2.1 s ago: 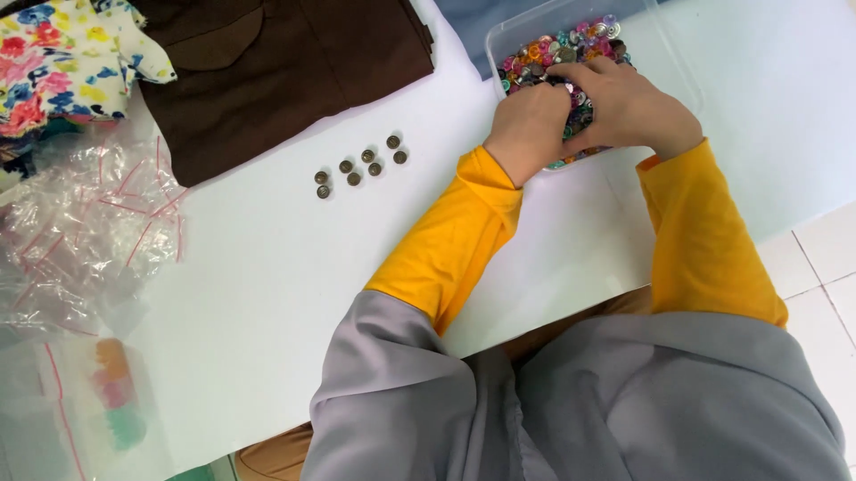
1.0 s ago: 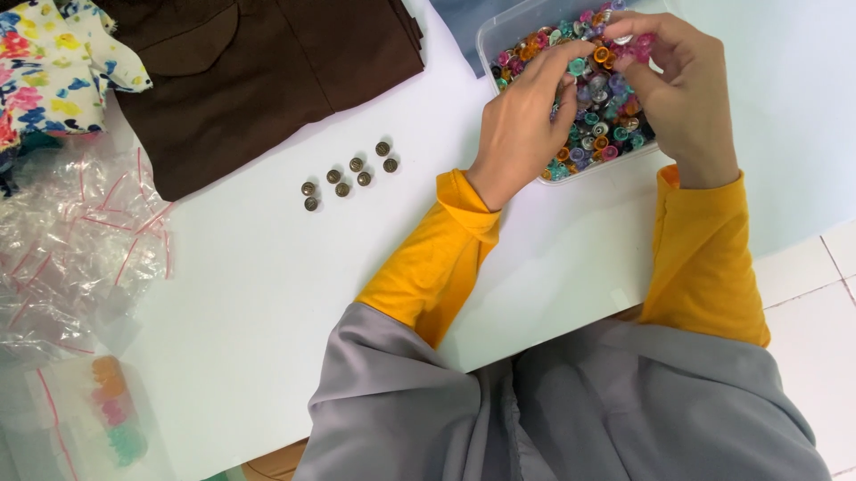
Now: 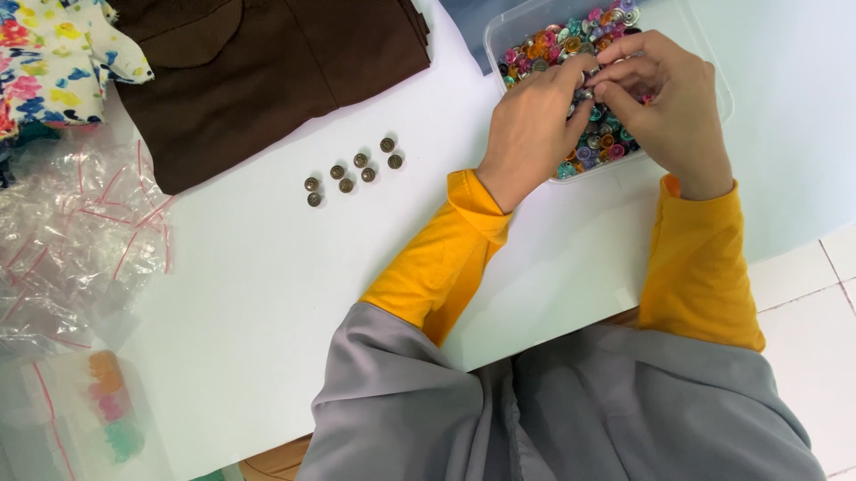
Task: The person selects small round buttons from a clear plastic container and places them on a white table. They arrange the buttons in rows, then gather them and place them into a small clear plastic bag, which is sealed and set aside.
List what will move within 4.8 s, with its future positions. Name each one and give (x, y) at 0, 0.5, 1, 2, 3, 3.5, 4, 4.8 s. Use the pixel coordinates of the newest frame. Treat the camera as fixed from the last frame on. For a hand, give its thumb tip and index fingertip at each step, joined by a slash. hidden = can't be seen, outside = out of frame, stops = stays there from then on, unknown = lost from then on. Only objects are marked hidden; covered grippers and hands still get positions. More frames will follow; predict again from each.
dark round button: hidden (575, 75) (546, 67) (267, 202) (277, 202) (283, 208) (286, 206) (295, 204)
dark round button: hidden hidden (606, 57) (285, 186) stops
left hand: (582, 103)/(589, 70) (573, 89)/(586, 65) (545, 81)/(538, 64) (248, 213)/(245, 209) (261, 217)/(253, 208) (264, 223)/(263, 219) (272, 224)/(274, 217) (283, 223)/(281, 218)
right hand: (600, 83)/(602, 62) (597, 132)/(590, 110) (610, 60)/(602, 49) (262, 201)/(259, 206) (265, 202)/(266, 208) (266, 201)/(269, 205) (269, 197)/(266, 201) (302, 220)/(290, 204)

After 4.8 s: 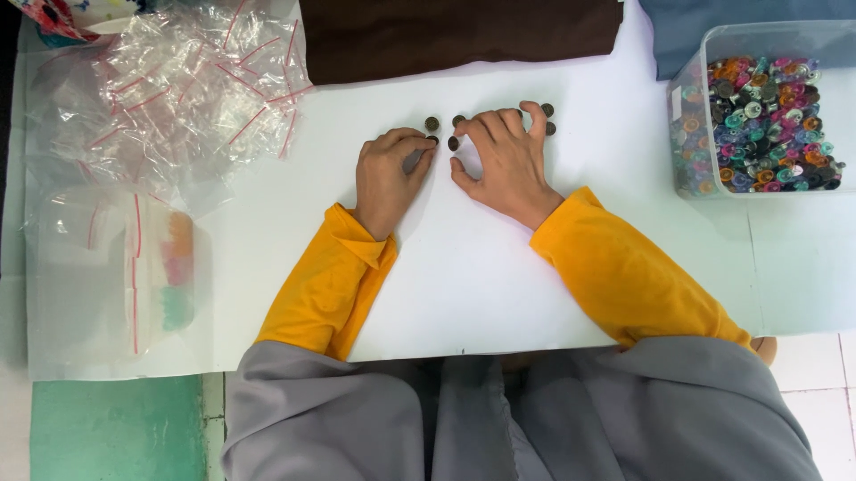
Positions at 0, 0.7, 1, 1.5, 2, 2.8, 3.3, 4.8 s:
left hand: (431, 151)/(433, 146) (430, 152)/(433, 148) (433, 153)/(429, 144) (429, 154)/(428, 146) (428, 155)/(427, 145) (397, 194)/(390, 177) (281, 178)/(266, 164) (430, 152)/(436, 143)
right hand: (456, 154)/(457, 134) (473, 141)/(473, 145) (473, 142)/(470, 145) (459, 152)/(458, 148) (462, 141)/(460, 138) (410, 208)/(404, 191) (297, 196)/(282, 166) (441, 151)/(442, 150)

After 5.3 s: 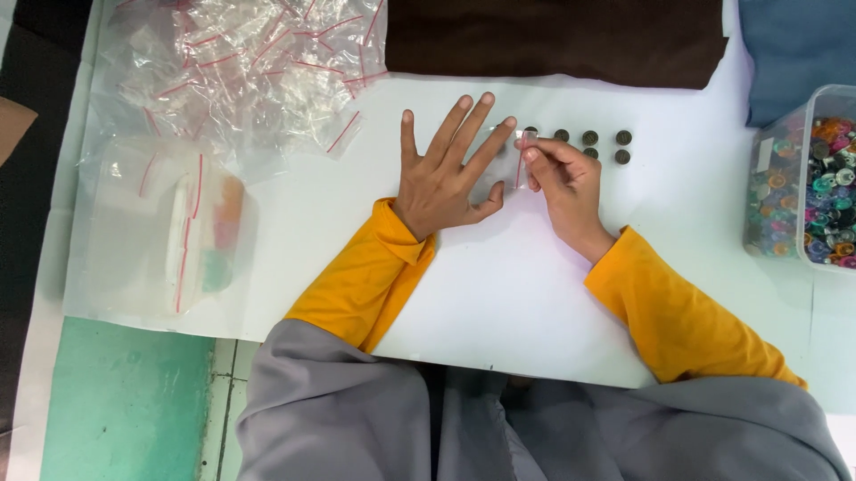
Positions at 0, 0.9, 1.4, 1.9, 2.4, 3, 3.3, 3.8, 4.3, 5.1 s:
small clear zip bag: (526, 160) (518, 168) (505, 156) (468, 120) (479, 126) (505, 151) (482, 133) (449, 119) (462, 123) (479, 126)
dark round button: (498, 131) (498, 131) (498, 131) (502, 149) (506, 172) (605, 188) (593, 188) (575, 188) (563, 194) (576, 189)
left hand: (496, 170)/(517, 121) (514, 180)/(518, 126) (500, 170)/(504, 132) (474, 137)/(458, 87) (482, 146)/(473, 95) (506, 172)/(504, 120) (487, 155)/(477, 102) (449, 130)/(442, 78) (461, 140)/(455, 89) (479, 147)/(477, 93)
right hand: (530, 151)/(519, 148) (543, 173)/(512, 165) (527, 189)/(518, 143) (496, 164)/(487, 140) (527, 180)/(508, 188) (556, 160)/(536, 142) (566, 164)/(551, 146) (581, 195)/(578, 182) (564, 199)/(569, 189) (585, 185)/(571, 186)

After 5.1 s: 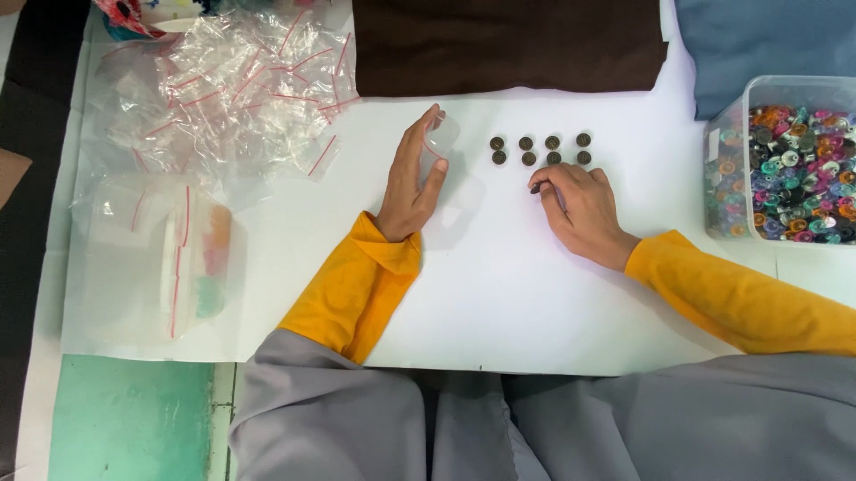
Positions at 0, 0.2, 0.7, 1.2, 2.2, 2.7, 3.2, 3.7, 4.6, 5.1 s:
small clear zip bag: (440, 139) (456, 154) (457, 155) (414, 145) (438, 179) (420, 162) (418, 152) (422, 153) (447, 164) (441, 171)
dark round button: (535, 188) (539, 167) hidden hidden hidden hidden hidden hidden hidden hidden
dark round button: (526, 143) (526, 143) (526, 143) (526, 143) (526, 143) (526, 143) (521, 147) (506, 140) (467, 120) hidden
dark round button: (528, 158) (528, 158) (528, 158) (528, 158) (528, 158) (528, 158) (520, 157) (505, 148) (467, 122) hidden
left hand: (442, 158)/(435, 109) (460, 173)/(452, 121) (462, 176)/(452, 123) (400, 144)/(412, 104) (429, 169)/(465, 153) (390, 136)/(444, 123) (388, 129)/(438, 112) (395, 131)/(446, 119) (438, 171)/(467, 140) (434, 175)/(464, 150)
right hand: (545, 184)/(533, 187) (551, 156)/(532, 165) (501, 135)/(488, 116) (515, 156)/(501, 169) (438, 147)/(438, 144) (525, 141)/(522, 111) (528, 150)/(516, 158) (534, 147)/(529, 163) (465, 124)/(466, 116) (456, 143)/(446, 145)

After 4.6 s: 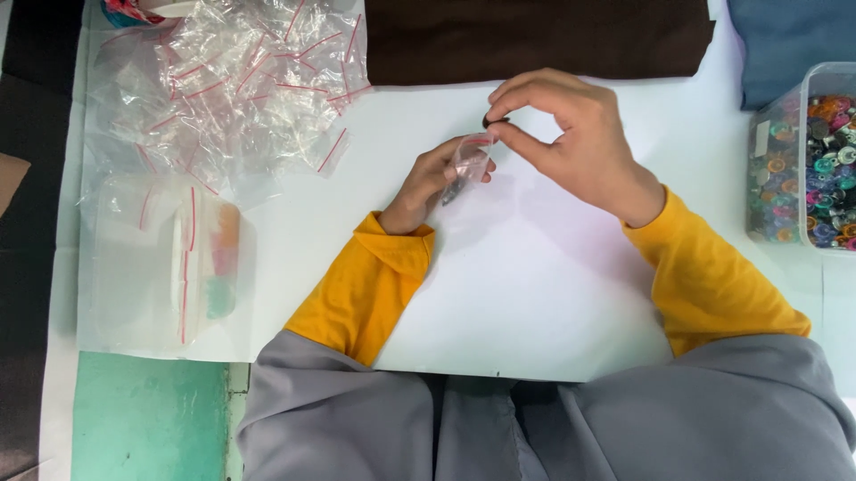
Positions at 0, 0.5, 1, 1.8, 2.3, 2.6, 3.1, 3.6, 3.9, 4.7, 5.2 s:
small clear zip bag: (467, 164) (460, 172) (451, 157) (496, 160) (480, 156) (476, 154) (480, 162) (488, 166) (508, 135) (491, 126) (479, 134)
dark round button: (581, 134) (581, 134) (581, 134) (526, 135) hidden hidden hidden hidden hidden hidden hidden
dark round button: (582, 153) (582, 153) (582, 153) (528, 145) hidden hidden hidden hidden hidden hidden hidden
dark round button: (616, 134) (616, 134) (616, 134) (616, 134) (616, 134) (610, 141) (511, 147) hidden hidden hidden hidden
dark round button: (616, 154) (616, 154) hidden hidden hidden hidden (518, 153) hidden hidden hidden hidden
left hand: (456, 173)/(488, 137) (452, 177)/(485, 148) (463, 161)/(456, 112) (500, 183)/(484, 128) (489, 176)/(469, 124) (485, 174)/(463, 122) (496, 181)/(476, 131) (495, 185)/(473, 133) (474, 157)/(477, 131) (479, 157)/(473, 139) (474, 160)/(470, 149)
right hand: (490, 125)/(491, 117) (479, 148)/(468, 150) (581, 146)/(580, 110) (516, 153)/(510, 131) (591, 141)/(595, 95) (620, 151)/(609, 149) (499, 163)/(512, 145) (480, 180)/(477, 138) (508, 129)/(500, 120) (491, 149)/(482, 138) (489, 151)/(477, 138)

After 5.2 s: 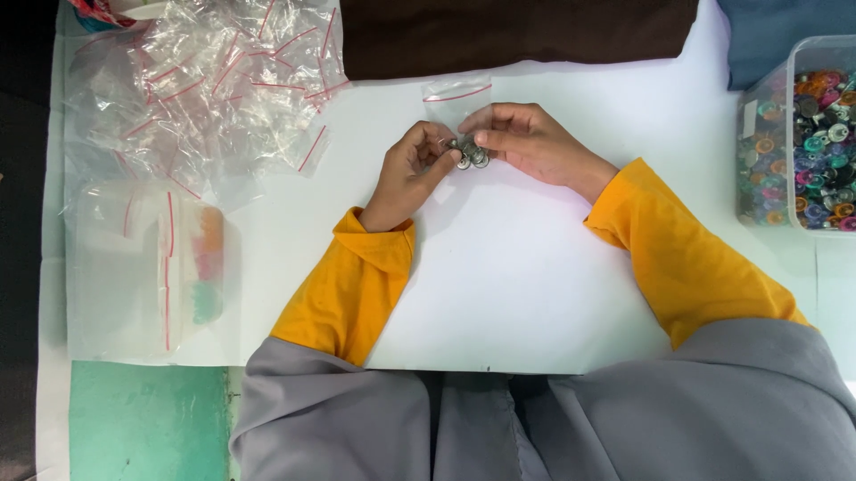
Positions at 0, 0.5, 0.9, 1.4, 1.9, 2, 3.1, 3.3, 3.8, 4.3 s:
small clear zip bag: (460, 126) (455, 128) (457, 124) (456, 134) (455, 128) (456, 128) (474, 125) (475, 133) (476, 115) (461, 113)
left hand: (457, 153)/(453, 142) (450, 146)/(450, 149) (443, 137)/(449, 130) (452, 142)/(452, 135) (445, 133)/(449, 126) (444, 134)/(448, 125) (468, 160)/(454, 118) (463, 159)/(459, 141) (466, 156)/(462, 142) (454, 149)/(455, 146)
right hand: (470, 143)/(457, 130) (473, 158)/(462, 139) (477, 155)/(466, 137) (470, 146)/(465, 137) (470, 162)/(469, 144) (470, 163)/(469, 145) (474, 149)/(474, 136) (477, 146)/(479, 133) (479, 134)/(476, 122) (472, 159)/(467, 139)

